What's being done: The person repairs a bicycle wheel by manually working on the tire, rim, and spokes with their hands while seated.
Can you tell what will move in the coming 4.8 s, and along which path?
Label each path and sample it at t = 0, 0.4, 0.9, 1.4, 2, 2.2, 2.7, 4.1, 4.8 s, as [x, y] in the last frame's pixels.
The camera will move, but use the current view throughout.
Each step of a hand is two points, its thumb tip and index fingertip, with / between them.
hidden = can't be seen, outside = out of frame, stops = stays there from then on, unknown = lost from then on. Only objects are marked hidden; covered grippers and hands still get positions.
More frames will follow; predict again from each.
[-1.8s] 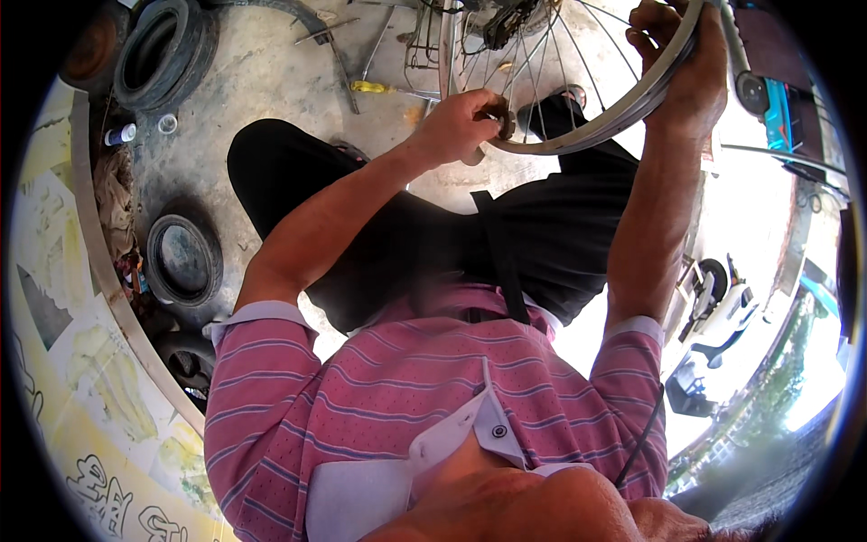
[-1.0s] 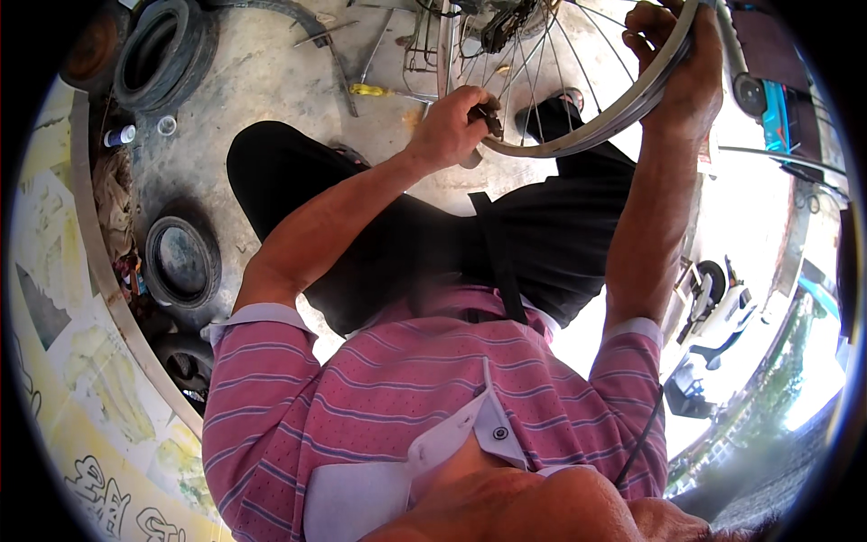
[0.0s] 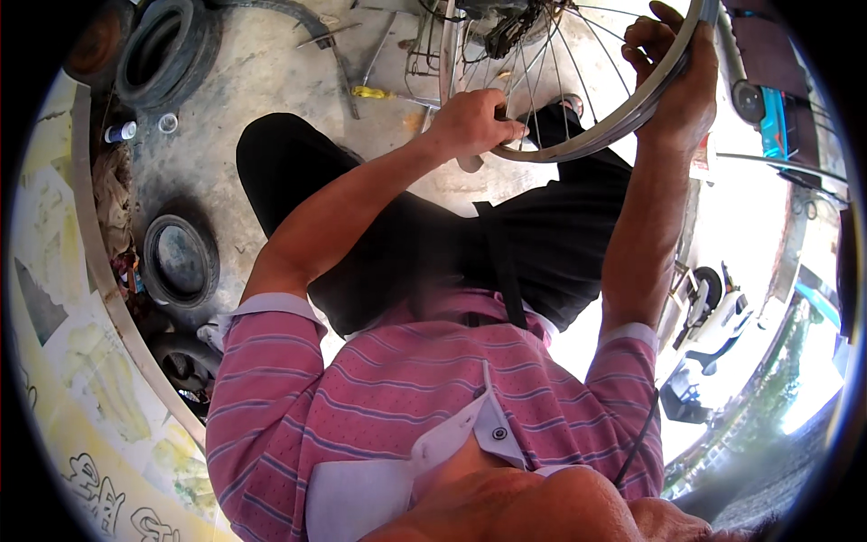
silver spoked bicycle wheel: [569, 26] [566, 19] [571, 17] [567, 12] stops
left hand: [520, 132]/[494, 120] [515, 132]/[503, 118] [524, 138]/[492, 121] [507, 127]/[507, 134] [520, 132]/[502, 123] [515, 123]/[497, 113] [519, 134]/[529, 127] [513, 133]/[521, 136] [511, 130]/[496, 128]
right hand: [703, 34]/[659, 19] [705, 37]/[648, 5] [703, 33]/[649, 3] [706, 24]/outside [699, 27]/outside [701, 29]/[642, 2] [711, 11]/outside [707, 16]/outside [691, 39]/[637, 13]

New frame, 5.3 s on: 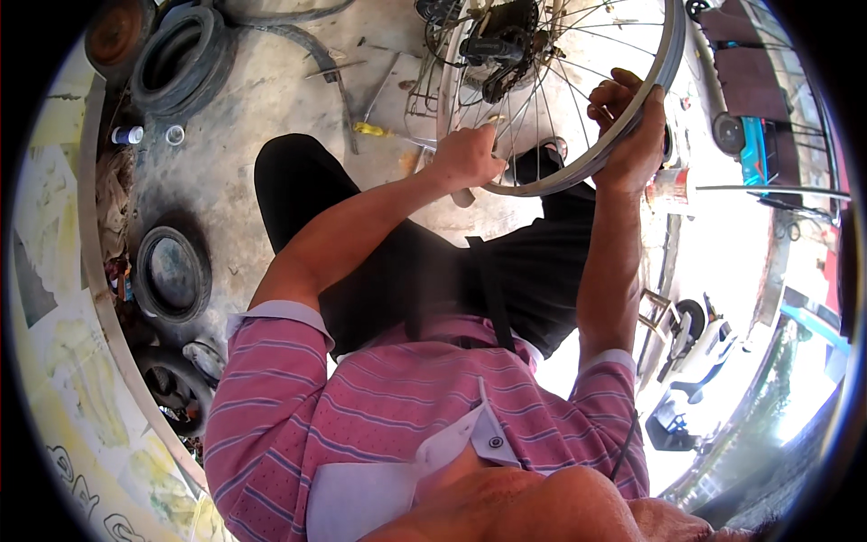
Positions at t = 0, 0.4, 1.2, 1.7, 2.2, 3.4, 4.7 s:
round metal spoke wrench: [501, 165] [511, 166] [488, 153] [485, 149] [480, 151] [489, 166] [495, 151]
left hand: [501, 163]/[485, 146] [507, 169]/[518, 164] [494, 169]/[478, 153] [485, 158]/[477, 141] [474, 146]/[475, 136] [490, 160]/[490, 162] [509, 167]/[489, 149]
right hand: [660, 93]/[612, 71] [681, 57]/[632, 39] [653, 101]/[606, 78] [646, 110]/[600, 85] [636, 117]/[591, 91] [633, 123]/[587, 97] [628, 125]/[585, 102]

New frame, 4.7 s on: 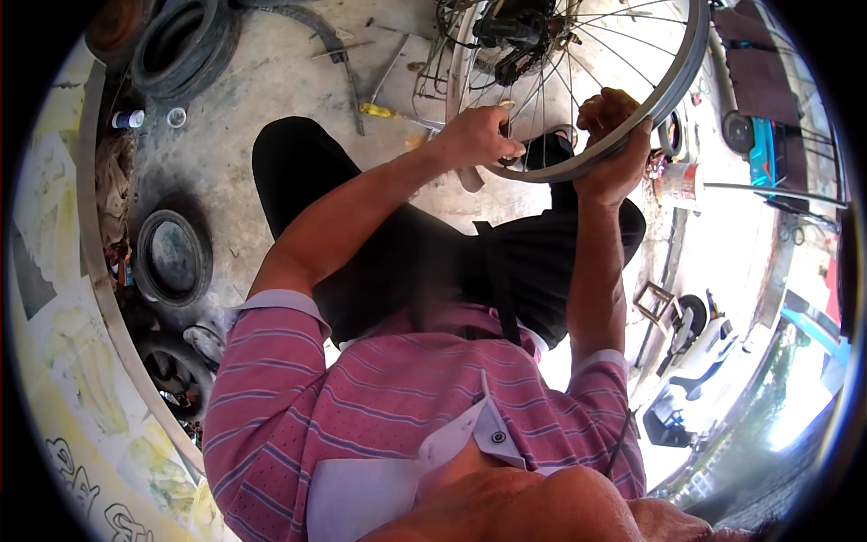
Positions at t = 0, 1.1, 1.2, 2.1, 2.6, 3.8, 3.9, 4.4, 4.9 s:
round metal spoke wrench: [507, 135] [506, 135] [508, 137] [521, 153] [513, 156] [523, 145] [525, 143] [507, 131] hidden
left hand: [521, 153]/[500, 133] [526, 154]/[499, 131] [523, 152]/[500, 131] [520, 153]/[528, 154] [526, 154]/[510, 158] [521, 157]/[531, 137] [520, 155]/[530, 139] [519, 155]/[508, 138] [517, 153]/[494, 133]
right hand: [648, 118]/[604, 91] [647, 118]/[603, 89] [647, 118]/[604, 89] [669, 97]/[620, 73] [658, 107]/[613, 83] [663, 101]/[617, 75] [664, 99]/[620, 75] [646, 117]/[605, 90] [626, 133]/[593, 103]

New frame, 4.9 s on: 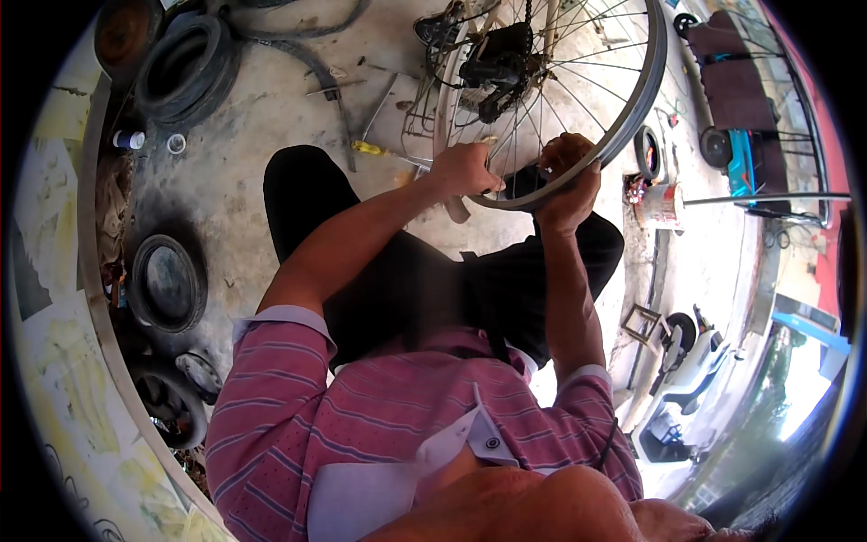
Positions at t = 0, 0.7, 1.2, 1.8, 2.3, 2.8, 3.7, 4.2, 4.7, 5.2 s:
silver spoked bicycle wheel: [547, 70] [564, 78] [557, 74] [555, 69] [553, 80] [551, 77] [554, 82] [545, 69] [549, 72] [549, 75]
round metal spoke wrench: hidden hidden hidden [488, 177] [488, 185] [472, 176] [497, 183] stops
left hand: [499, 187]/[478, 169] [485, 175]/[471, 163] [484, 173]/[471, 167] [487, 189]/[489, 185] [495, 188]/[492, 186] [481, 182]/[475, 188] [494, 184]/[506, 184] [499, 193]/[510, 193] [508, 186]/[499, 191] [505, 190]/[488, 185]
right hand: [595, 159]/[565, 135] [572, 178]/[549, 152] [576, 160]/[547, 140] [604, 141]/[569, 123] [610, 141]/[575, 118] [587, 172]/[566, 156] [574, 179]/[555, 163] [570, 176]/[549, 163] [571, 176]/[545, 161] [571, 179]/[541, 164]

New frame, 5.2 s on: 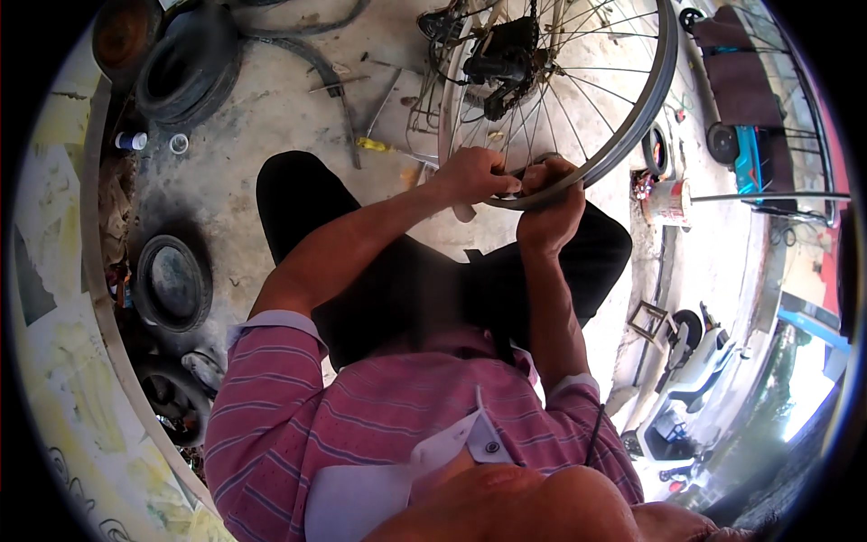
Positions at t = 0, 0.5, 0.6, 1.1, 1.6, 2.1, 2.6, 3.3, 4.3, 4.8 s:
round metal spoke wrench: [505, 180] [504, 182] [504, 183] [504, 182] [506, 183] [503, 183] [510, 179] [502, 181] [483, 150] [475, 153]
left hand: [511, 188]/[494, 183] [497, 186]/[488, 183] [499, 186]/[489, 185] [500, 193]/[507, 186] [498, 189]/[507, 179] [502, 189]/[507, 183] [516, 195]/[488, 183] [509, 187]/[505, 185] [477, 155]/[477, 138] [468, 140]/[473, 138]

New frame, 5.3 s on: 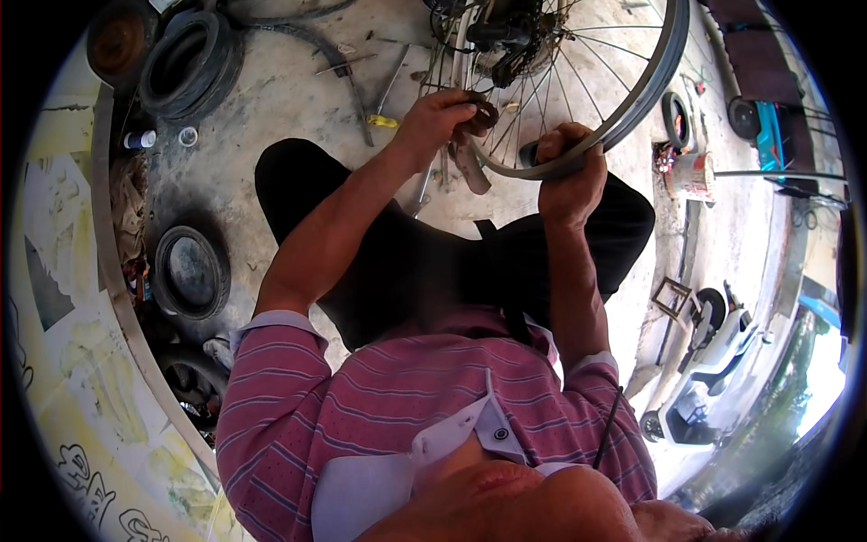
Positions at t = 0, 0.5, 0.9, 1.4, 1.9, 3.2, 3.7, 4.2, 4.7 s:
silver spoked bicycle wheel: [565, 38] [567, 49] [567, 57] [566, 52] [567, 52] [566, 48] [566, 46] [562, 42] [561, 38]
round metal spoke wrench: [484, 115] [498, 139] [503, 149] [511, 150] [501, 148] [505, 141] [517, 149] [528, 150] [530, 152]
left hand: [472, 107]/[483, 104] [491, 129]/[498, 125] [505, 138]/[508, 143] [511, 147]/[518, 143] [501, 128]/[505, 131] [513, 151]/[515, 139] [513, 143]/[523, 139] [514, 142]/[536, 140] [525, 142]/[541, 146]
right hand: [599, 143]/[562, 125] [599, 143]/[560, 125] [598, 143]/[559, 125] [599, 142]/[559, 125] [598, 143]/[558, 125] [602, 140]/[561, 123] [613, 139]/[568, 118] [620, 132]/[575, 111] [619, 133]/[577, 112]

